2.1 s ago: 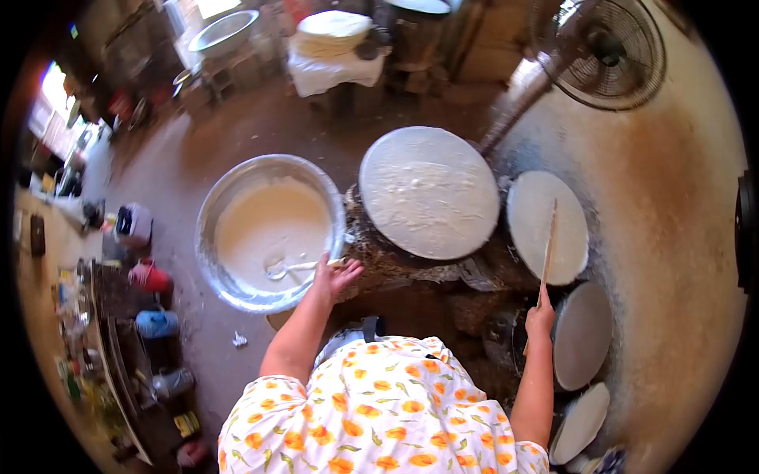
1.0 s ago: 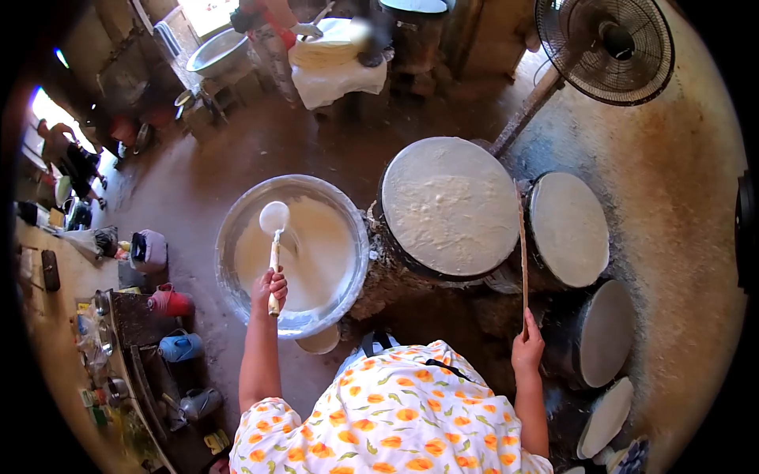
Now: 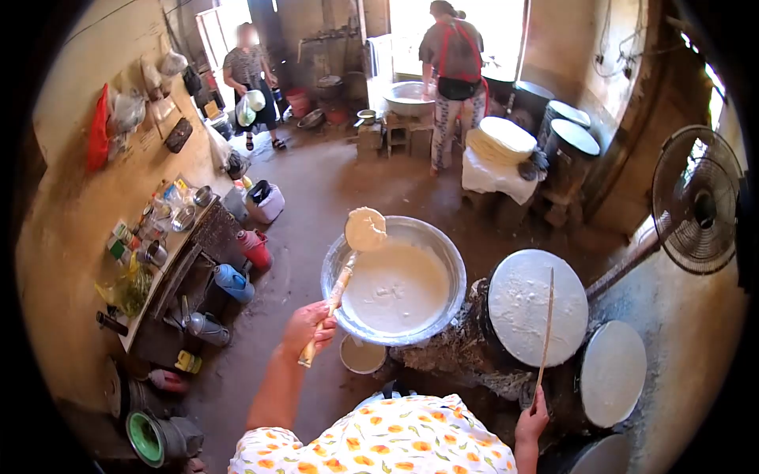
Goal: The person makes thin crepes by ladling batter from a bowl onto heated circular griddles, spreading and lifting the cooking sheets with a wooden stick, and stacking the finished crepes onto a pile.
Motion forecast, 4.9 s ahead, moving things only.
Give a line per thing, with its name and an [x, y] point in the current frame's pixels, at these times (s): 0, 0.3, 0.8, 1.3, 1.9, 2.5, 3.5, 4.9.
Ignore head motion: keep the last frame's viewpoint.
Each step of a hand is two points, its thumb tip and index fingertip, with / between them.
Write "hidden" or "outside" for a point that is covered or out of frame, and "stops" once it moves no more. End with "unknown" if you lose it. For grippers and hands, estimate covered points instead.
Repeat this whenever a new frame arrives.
metal ladle with wooden handle: [344, 278] [344, 288] [401, 268] [629, 363] outside hidden [639, 449] [648, 444]
long flat wooden stick: [547, 335] [539, 332] [535, 330] [611, 394] outside outside outside outside
left hand: [328, 308]/[337, 310] [327, 310]/[339, 310] [387, 286]/[392, 288] [604, 372]/[598, 378] outside [640, 469]/[652, 467] [629, 444]/[624, 451] [633, 441]/[631, 448]
right hand: [532, 409]/[540, 388] [526, 411]/[533, 388] [524, 411]/[532, 390] [554, 470]/[576, 453] outside outside outside outside

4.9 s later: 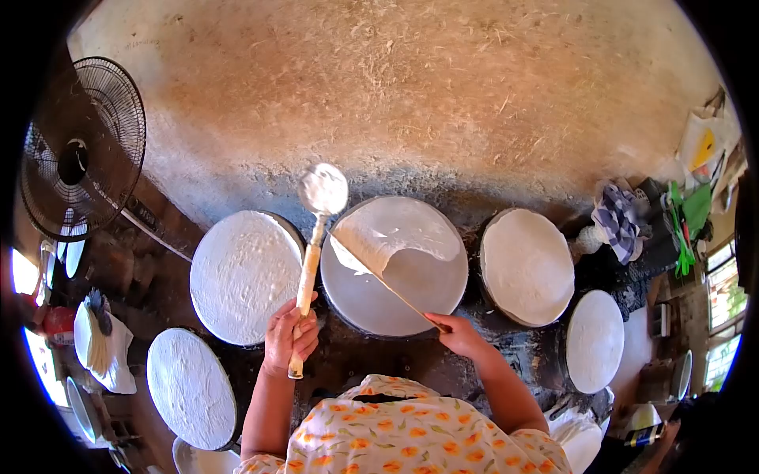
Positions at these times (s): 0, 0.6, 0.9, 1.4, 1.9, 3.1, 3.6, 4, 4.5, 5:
metal ladle with wooden handle: [311, 263] [320, 282] [314, 292] [319, 302] [332, 319] [275, 366] [306, 354] [323, 339] stops
long flat wooden stick: [385, 283] [423, 273] [393, 292] [404, 295] [427, 285] [370, 334] [452, 317] [444, 321] [458, 289] [440, 281]
left hand: [296, 308]/[314, 296] [315, 325]/[326, 313] [312, 335]/[323, 321] [320, 345]/[330, 329] [337, 359]/[343, 344] [272, 401]/[283, 391] [298, 389]/[310, 379] [313, 377]/[325, 368] [322, 375]/[332, 363] [320, 381]/[330, 369]
right hand: [442, 333]/[427, 312] [458, 306]/[442, 286] [471, 318]/[446, 307] [477, 309]/[456, 299] [487, 315]/[470, 304] [408, 397]/[396, 378] [452, 387]/[454, 368] [465, 388]/[460, 372] [477, 344]/[475, 328] [459, 336]/[454, 312]

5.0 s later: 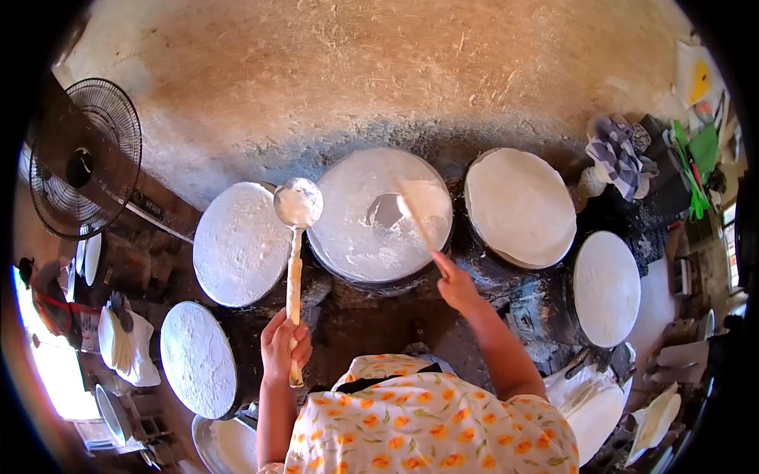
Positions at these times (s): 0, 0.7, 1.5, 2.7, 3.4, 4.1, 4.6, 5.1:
metal ladle with wooden handle: [294, 275] [314, 271] [316, 263] [268, 290] [168, 461] [273, 451] hidden hidden
long flat wooden stick: [419, 222] [436, 236] [409, 265] [446, 246] [279, 258] [260, 305] [410, 290] [550, 256]
left hand: [289, 319]/[300, 308] [303, 313]/[309, 313] [314, 295]/[319, 300] [248, 346]/[267, 329] outside/[178, 460] [267, 453]/[269, 453] [283, 384]/[283, 387] [354, 373]/[357, 373]
right hand: [446, 279]/[437, 253] [456, 296]/[451, 270] [462, 316]/[446, 294] [454, 317]/[450, 289] [350, 294]/[323, 278] [326, 338]/[296, 325] [445, 367]/[443, 336] [553, 329]/[561, 310]

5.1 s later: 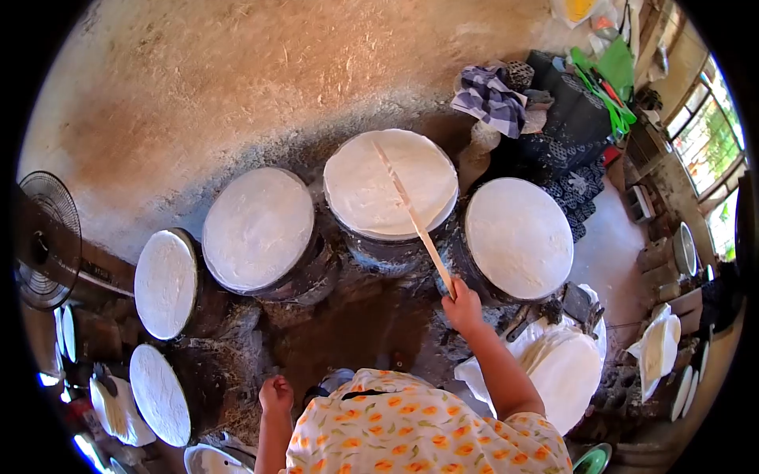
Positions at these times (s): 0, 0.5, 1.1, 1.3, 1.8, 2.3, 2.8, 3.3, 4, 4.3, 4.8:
metal ladle with wooden handle: hidden hidden hidden hidden hidden hidden [247, 467] [247, 467] outside outside outside
long flat wooden stick: [416, 220] [331, 235] [596, 133] [685, 274] [559, 449] [501, 380] [367, 219] [210, 353] [201, 398] [199, 403] [195, 418]
cooked round thin crepe: [390, 181] [390, 181] [508, 140] [606, 244] [553, 390] [561, 379] stops
left hand: [272, 377]/[274, 377] [251, 357]/[252, 358] [270, 323]/[270, 323] [291, 307]/[294, 307] [340, 298]/[342, 301] [325, 339]/[322, 341] [280, 451]/[282, 452] [233, 468]/[243, 453] outside outside outside
right hand: [446, 294]/[449, 272] [391, 249]/[381, 233] [566, 194]/[568, 163] [642, 307]/[654, 284] [551, 437]/[546, 433] [583, 376]/[596, 365] [429, 302]/[423, 285] [282, 393]/[271, 383] [253, 415]/[244, 408] [248, 407]/[239, 403] [235, 410]/[228, 409]

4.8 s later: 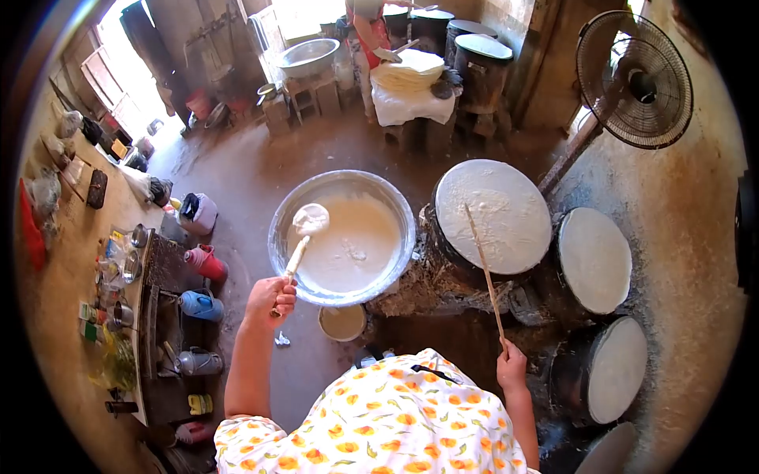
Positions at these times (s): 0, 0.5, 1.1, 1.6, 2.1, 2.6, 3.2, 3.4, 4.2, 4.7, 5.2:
metal ladle with wooden handle: [296, 255] [316, 248] [607, 314] [633, 469] [620, 472] hidden [649, 445] [659, 441] [670, 432] [660, 439] [660, 421]
long flat wooden stick: [487, 277] [482, 273] [592, 350] outside outside outside outside outside [606, 467] [604, 468] [607, 459]
left hand: [285, 278]/[290, 281] [305, 278]/[310, 281] [552, 336]/[549, 341] [613, 468]/[611, 471] [613, 455]/[621, 455] [646, 454]/[653, 455] [640, 436]/[637, 440] [653, 425]/[650, 433] [657, 423]/[651, 433] [653, 427]/[645, 434] [643, 426]/[640, 427]
right hand: [505, 352]/[504, 339] [491, 354]/[500, 323] [541, 429]/[563, 413] outside outside outside outside outside outside outside outside

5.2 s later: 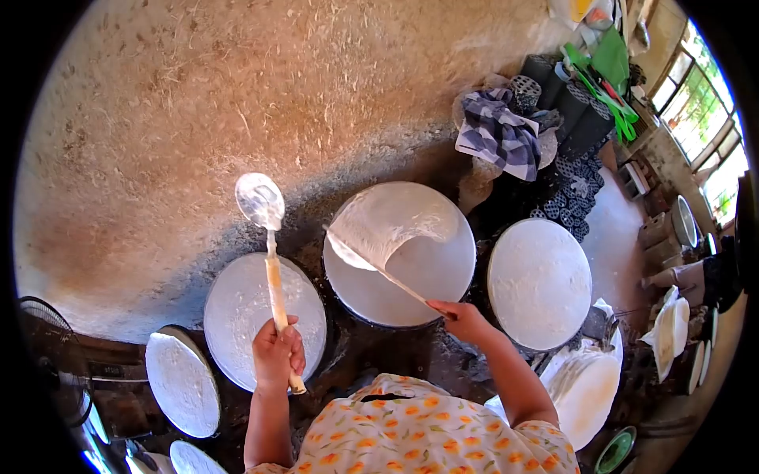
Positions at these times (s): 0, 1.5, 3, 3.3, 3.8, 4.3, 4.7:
metal ladle with wooden handle: [274, 275] [328, 337] [296, 354] [314, 340] [355, 325] [363, 315] [366, 324]
long flat wooden stick: [383, 273] [435, 272] [434, 320] [457, 303] [464, 253] [449, 279] [446, 285]
left hand: [289, 326]/[295, 322] [339, 380]/[344, 372] [288, 390]/[301, 386] [303, 382]/[314, 376] [339, 363]/[354, 357] [347, 364]/[360, 356] [350, 368]/[362, 361]
right hand: [451, 323]/[433, 308] [474, 307]/[461, 292] [446, 385]/[441, 368] [476, 370]/[469, 350] [479, 319]/[475, 301] [466, 329]/[462, 304] [472, 337]/[469, 314]

